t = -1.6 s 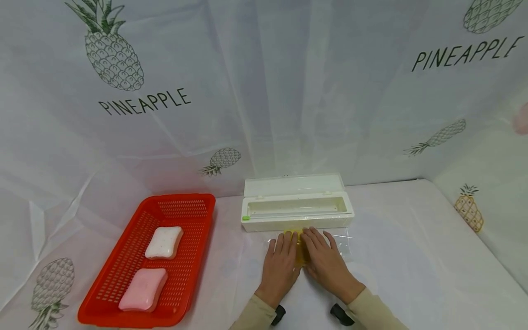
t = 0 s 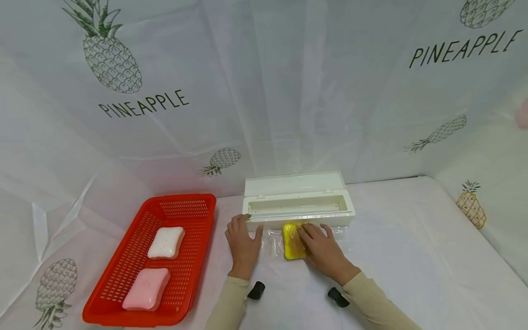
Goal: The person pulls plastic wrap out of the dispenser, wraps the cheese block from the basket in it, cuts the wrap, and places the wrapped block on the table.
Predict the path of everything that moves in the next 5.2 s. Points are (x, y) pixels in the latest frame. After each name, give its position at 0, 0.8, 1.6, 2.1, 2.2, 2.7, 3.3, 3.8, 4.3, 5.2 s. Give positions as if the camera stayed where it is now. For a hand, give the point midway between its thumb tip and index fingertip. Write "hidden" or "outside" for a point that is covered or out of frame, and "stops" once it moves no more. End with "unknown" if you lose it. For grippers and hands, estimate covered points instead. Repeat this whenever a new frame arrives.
green sliding cutter tab: (248, 216) (248, 216) (248, 216) (248, 216) (248, 216) (245, 218) (249, 217) (252, 217) (256, 216) (259, 216)
right hand: (304, 246) (302, 248) (287, 242) (255, 227) (253, 224) (246, 218) (249, 217) (253, 217) (257, 216) (260, 215)

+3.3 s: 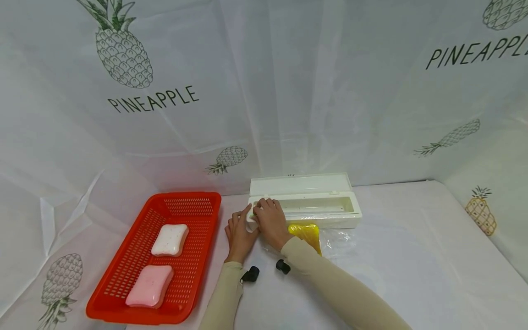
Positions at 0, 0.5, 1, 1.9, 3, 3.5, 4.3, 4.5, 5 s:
green sliding cutter tab: (255, 217) (258, 217) (261, 216) (265, 216) (257, 216) (264, 215) (286, 216) (293, 215) (304, 215)
right hand: (254, 217) (259, 217) (263, 216) (265, 215) (258, 218) (265, 218) (286, 218) (292, 218) (303, 218)

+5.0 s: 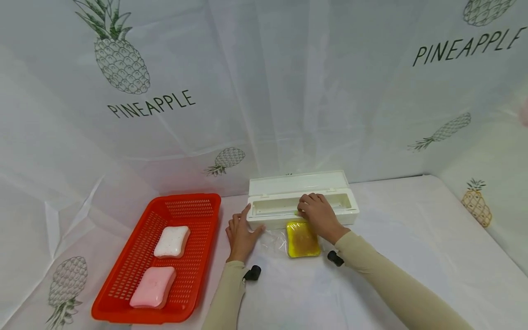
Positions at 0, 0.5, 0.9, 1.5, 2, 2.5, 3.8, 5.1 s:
yellow cheese block: (303, 238) (303, 238) (303, 238) (303, 238) (303, 238) (303, 238) (303, 243) (304, 251)
clear plastic wrap sheet: (304, 239) (304, 239) (304, 239) (304, 239) (304, 239) (304, 239) (303, 241) (304, 251)
green sliding cutter tab: (302, 213) (307, 211) (327, 211) (347, 209) (352, 208) stops
left hand: (257, 218) (257, 218) (257, 218) (257, 218) (257, 218) (257, 218) (264, 240) (298, 247)
right hand: (301, 215) (306, 215) (329, 214) (351, 212) (359, 212) (351, 212) (342, 231) (309, 244)

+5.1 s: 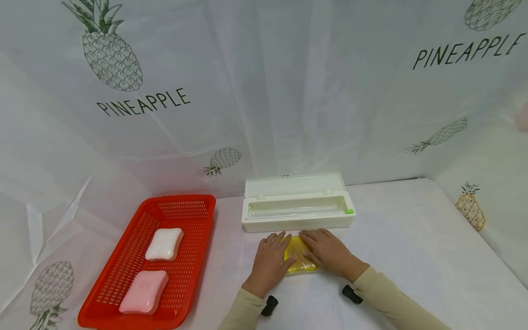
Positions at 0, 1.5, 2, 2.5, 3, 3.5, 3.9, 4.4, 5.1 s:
yellow cheese block: (300, 255) (300, 261) (301, 264) (301, 265) (301, 263) (301, 262) (303, 262) (301, 262) (304, 278)
clear plastic wrap sheet: (300, 255) (301, 267) (301, 260) (300, 260) (300, 259) (299, 258) (301, 258) (299, 258) (302, 272)
left hand: (294, 251) (305, 297) (299, 281) (299, 274) (291, 266) (294, 268) (292, 265) (297, 269) (302, 292)
right hand: (305, 248) (320, 289) (318, 275) (314, 264) (316, 256) (315, 258) (319, 257) (311, 264) (318, 289)

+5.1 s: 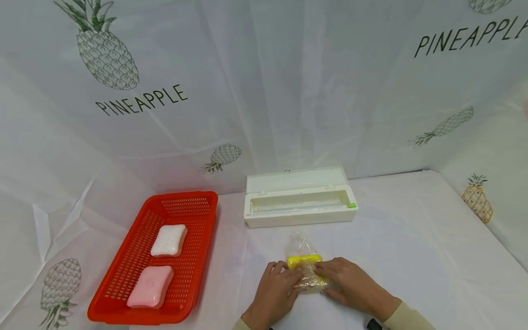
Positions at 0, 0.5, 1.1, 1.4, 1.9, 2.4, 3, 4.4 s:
clear plastic wrap sheet: (305, 267) (308, 269) (307, 268) (308, 269) (309, 276) (311, 282) (312, 282) (309, 276)
left hand: (305, 286) (303, 276) (290, 255) (293, 256) (301, 269) (302, 281) (307, 298) (302, 280)
right hand: (321, 284) (321, 270) (317, 250) (316, 254) (319, 262) (324, 272) (320, 298) (317, 269)

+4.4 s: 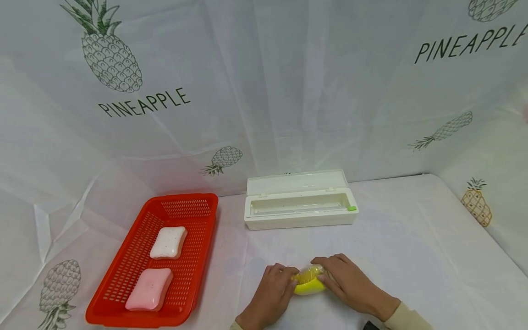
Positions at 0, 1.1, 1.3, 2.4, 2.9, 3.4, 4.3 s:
yellow cheese block: (309, 280) (308, 276) (308, 275) (324, 269) (350, 258) (378, 248) (392, 245)
clear plastic wrap sheet: (309, 279) (308, 276) (308, 275) (324, 269) (350, 258) (378, 248) (392, 245)
left hand: (302, 282) (294, 276) (295, 280) (314, 275) (341, 264) (368, 253) (381, 248)
right hand: (317, 272) (306, 267) (310, 275) (337, 274) (364, 264) (393, 253) (412, 250)

